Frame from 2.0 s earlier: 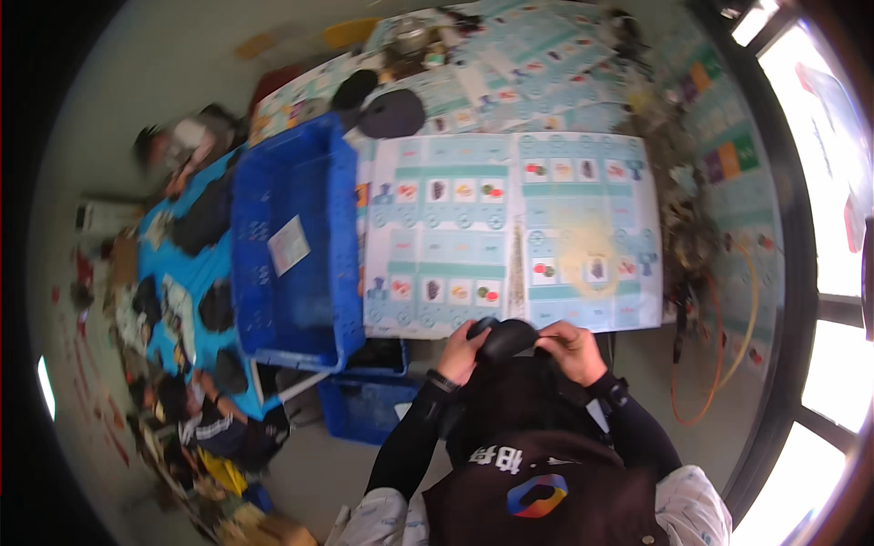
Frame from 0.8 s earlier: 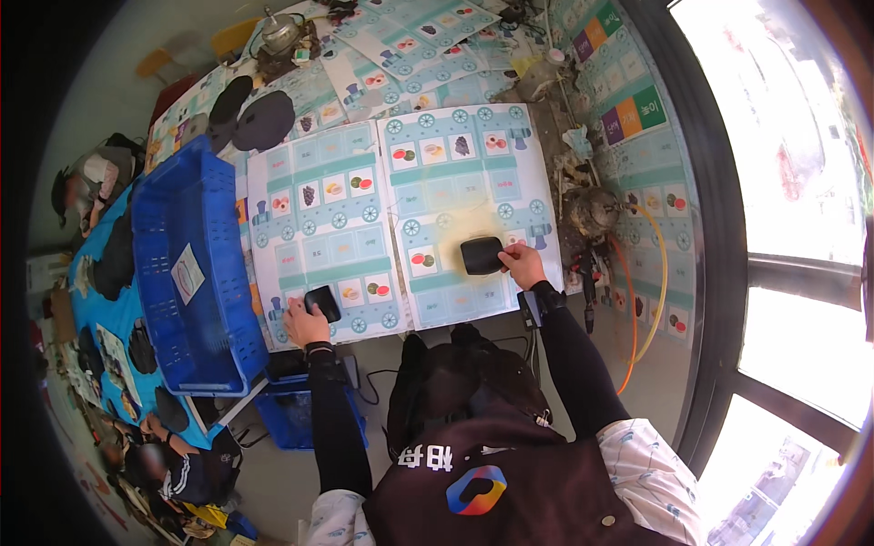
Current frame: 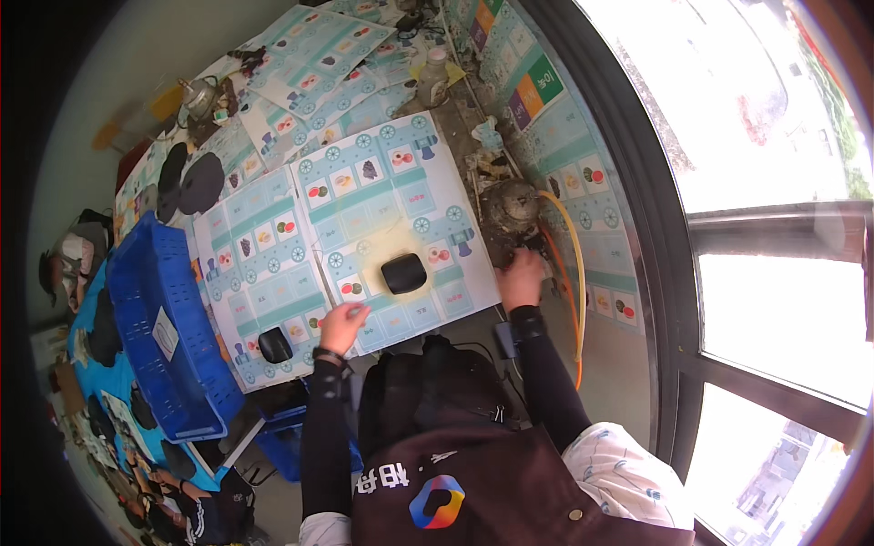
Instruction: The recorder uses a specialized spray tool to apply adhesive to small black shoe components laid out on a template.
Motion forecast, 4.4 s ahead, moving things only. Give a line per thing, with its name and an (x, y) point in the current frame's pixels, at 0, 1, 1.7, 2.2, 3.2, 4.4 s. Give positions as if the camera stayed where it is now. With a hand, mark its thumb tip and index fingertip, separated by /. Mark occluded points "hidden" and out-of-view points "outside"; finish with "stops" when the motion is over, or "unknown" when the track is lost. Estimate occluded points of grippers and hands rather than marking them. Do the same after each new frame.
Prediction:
adhesive spray gun: (526, 257) (427, 306) (424, 305) (419, 322) (432, 305) (398, 243)
left hand: (367, 309)/(362, 308) (280, 422)/(284, 422) (295, 419)/(299, 418) (298, 424)/(301, 421) (300, 386)/(302, 388) (320, 364)/(313, 368)
right hand: (494, 269)/(516, 250) (439, 315)/(442, 310) (436, 316)/(436, 308) (433, 329)/(433, 319) (445, 317)/(445, 307) (420, 262)/(424, 268)

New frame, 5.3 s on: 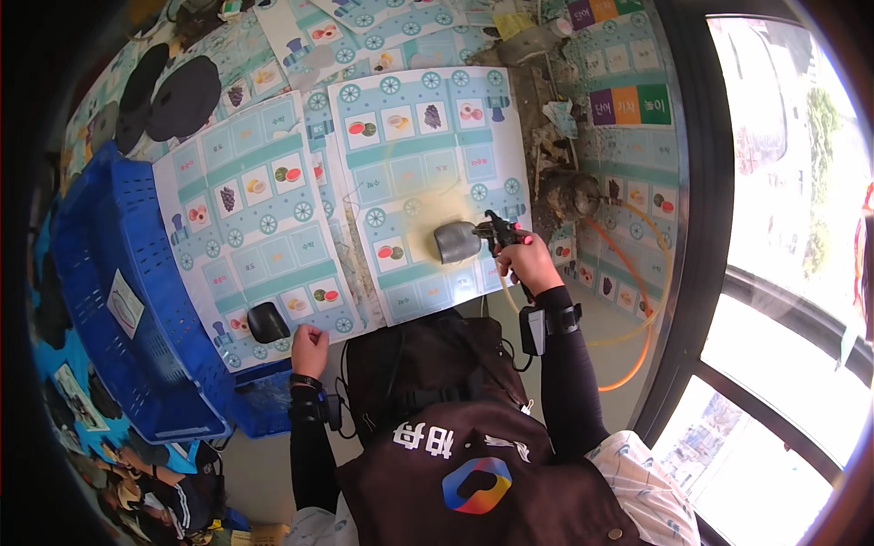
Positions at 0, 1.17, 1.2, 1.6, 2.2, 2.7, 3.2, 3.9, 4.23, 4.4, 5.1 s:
black shoe toe cap: (456, 242) (456, 242) (456, 242) (447, 237) (461, 231) (466, 236) (474, 237) (395, 233) (265, 148) (262, 137) (254, 132)
black shoe toe cap: (268, 322) (268, 322) (268, 322) (268, 322) (260, 325) (272, 331) (265, 339) (265, 339) (254, 334) (250, 332) (262, 334)
adhesive spray gun: (501, 232) (571, 248) (568, 249) stops
left hand: (324, 331)/(316, 334) (391, 308)/(380, 299) (391, 309)/(380, 300) (295, 348)/(254, 347) (298, 336)/(252, 320) (311, 332)/(269, 326) (382, 274)/(371, 285) (382, 272)/(368, 279) (305, 317)/(288, 316) (290, 328)/(263, 326) (267, 337)/(268, 339)
right hand: (506, 253)/(503, 255) (551, 256)/(570, 242) (557, 254)/(579, 243) (429, 259)/(484, 217) (450, 247)/(493, 219) (463, 248)/(489, 226) (480, 247)/(487, 226) (412, 278)/(423, 185) (285, 170)/(261, 108) (281, 155)/(255, 104) (246, 128)/(250, 83)

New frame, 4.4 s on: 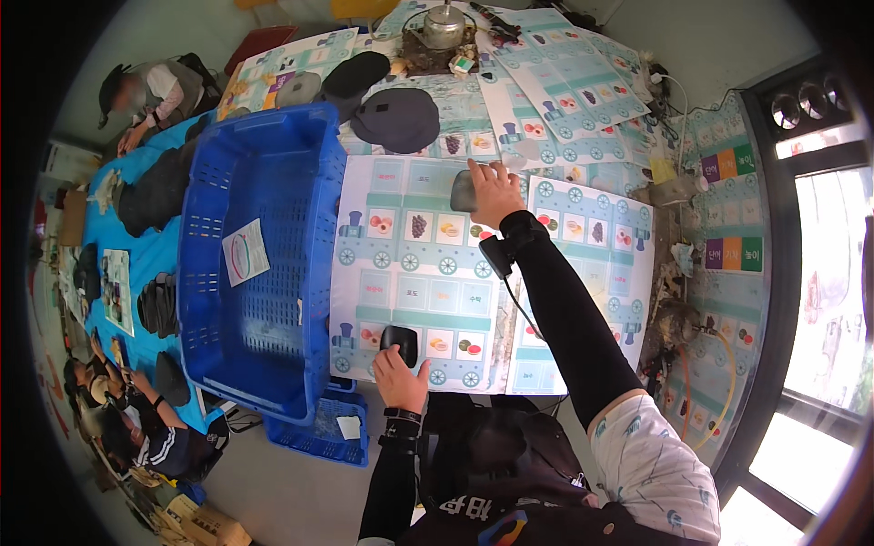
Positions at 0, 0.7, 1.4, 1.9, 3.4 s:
black shoe toe cap: (399, 344) (410, 350) (532, 378) (591, 337) (587, 337)
adhesive spray gun: (657, 371) (657, 371) (657, 371) (657, 371) (628, 390)
left hand: (419, 360)/(397, 347) (398, 358)/(395, 361) (504, 357)/(507, 363) (565, 342)/(556, 339) (429, 392)/(427, 385)
right hand: (478, 214)/(473, 161) (460, 177)/(472, 141) (533, 391)/(539, 382) (587, 347)/(591, 348) (626, 412)/(622, 395)

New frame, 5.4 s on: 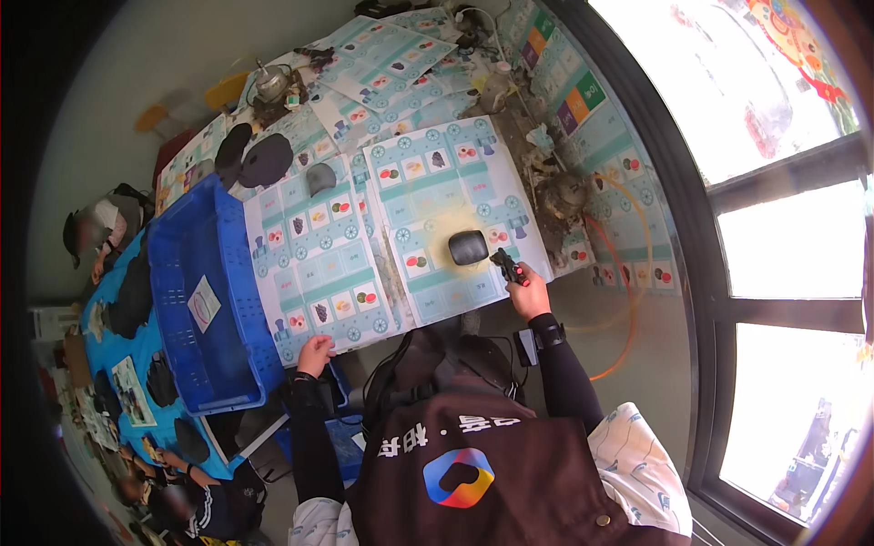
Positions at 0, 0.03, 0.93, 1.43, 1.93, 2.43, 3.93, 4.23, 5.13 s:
adhesive spray gun: (507, 266) (507, 267) (498, 234) (471, 213) (480, 210) (486, 212) (495, 257) (515, 249) (569, 249)
left hand: (329, 341)/(330, 339) (329, 341)/(330, 339) (345, 335)/(333, 328) (341, 330)/(337, 339) (341, 333)/(336, 341) (340, 333)/(336, 342) (369, 352)/(368, 352) (380, 343)/(379, 343) (472, 243)/(416, 243)
right hand: (512, 284)/(515, 275) (512, 285)/(515, 275) (506, 255)/(505, 254) (489, 234)/(489, 236) (496, 228)/(500, 234) (503, 232)/(504, 237) (502, 272)/(501, 266) (514, 268)/(512, 261) (521, 288)/(523, 266)

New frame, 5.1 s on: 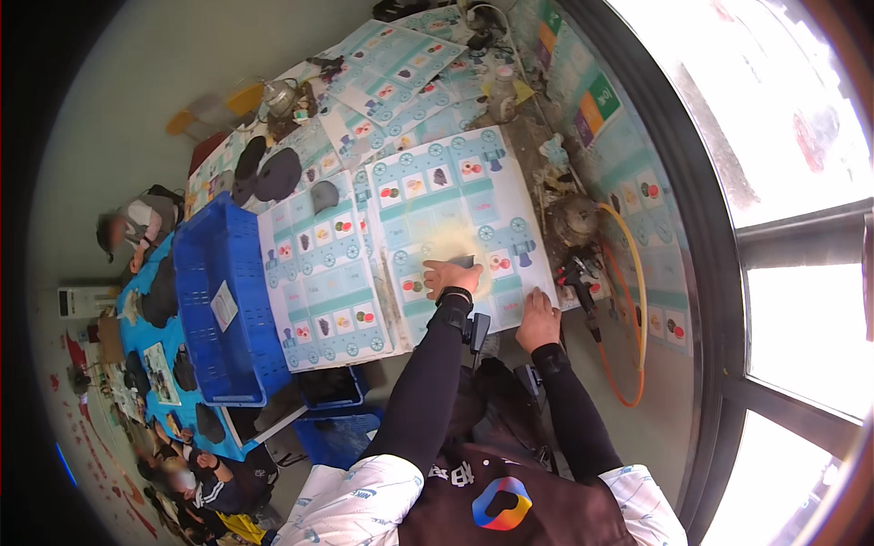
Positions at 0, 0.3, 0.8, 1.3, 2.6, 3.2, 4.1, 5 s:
black shoe toe cap: (460, 263) (431, 264) (346, 231) (316, 252) stops
empty blue crate with label: (229, 304) (229, 304) (229, 304) (229, 304) (246, 297) stops
left hand: (479, 268)/(422, 264) (439, 283)/(404, 240) (350, 252)/(340, 211) (356, 302)/(324, 289) (247, 394)/(258, 391) (247, 373)/(250, 374) (244, 379)/(247, 384) (244, 378)/(245, 376)
right hand: (530, 318)/(535, 294) (540, 322)/(544, 296) (544, 320)/(547, 296) (542, 310)/(540, 287) (292, 272)/(294, 270) (285, 280)/(286, 279) (283, 283)/(285, 282) (286, 280)/(289, 273)

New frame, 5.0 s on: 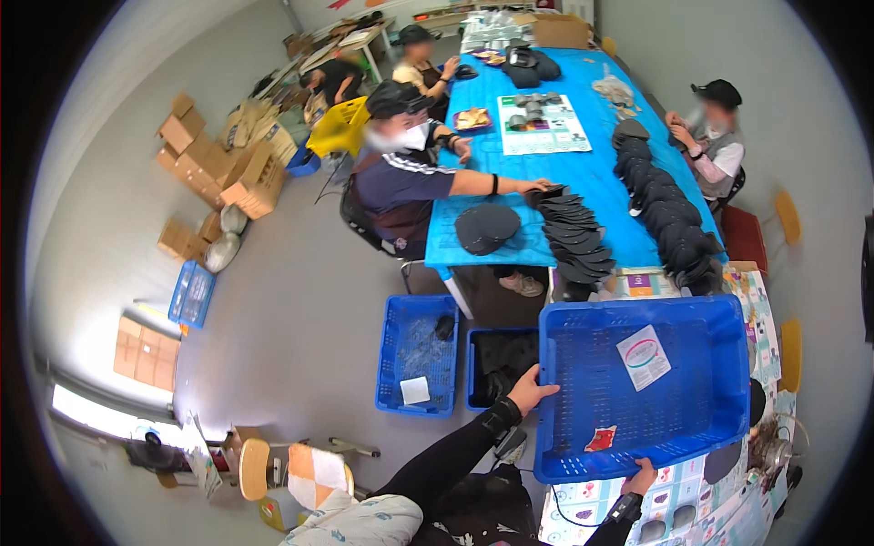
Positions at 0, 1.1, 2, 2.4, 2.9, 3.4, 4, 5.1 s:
empty blue crate with label: (643, 386) (228, 321) (201, 299) (215, 232) (264, 167) (297, 134) (305, 133) (281, 142)
blue crate of black parts: (303, 162) (303, 162) (303, 162) (303, 162) (303, 162) (303, 162) (304, 153) (269, 178)
left hand: (559, 389)/(555, 372) (280, 454)/(271, 441) (206, 360)/(206, 358) (204, 286)/(209, 285) (236, 257)/(238, 257) (275, 180)/(278, 184) (303, 173)/(304, 175) (280, 166)/(280, 168)
right hand: (641, 461)/(644, 457) (317, 399)/(319, 376) (253, 305)/(255, 300) (259, 241)/(261, 241) (283, 169)/(285, 168) (292, 128)/(296, 131) (294, 116)/(300, 116) (300, 142)/(306, 139)

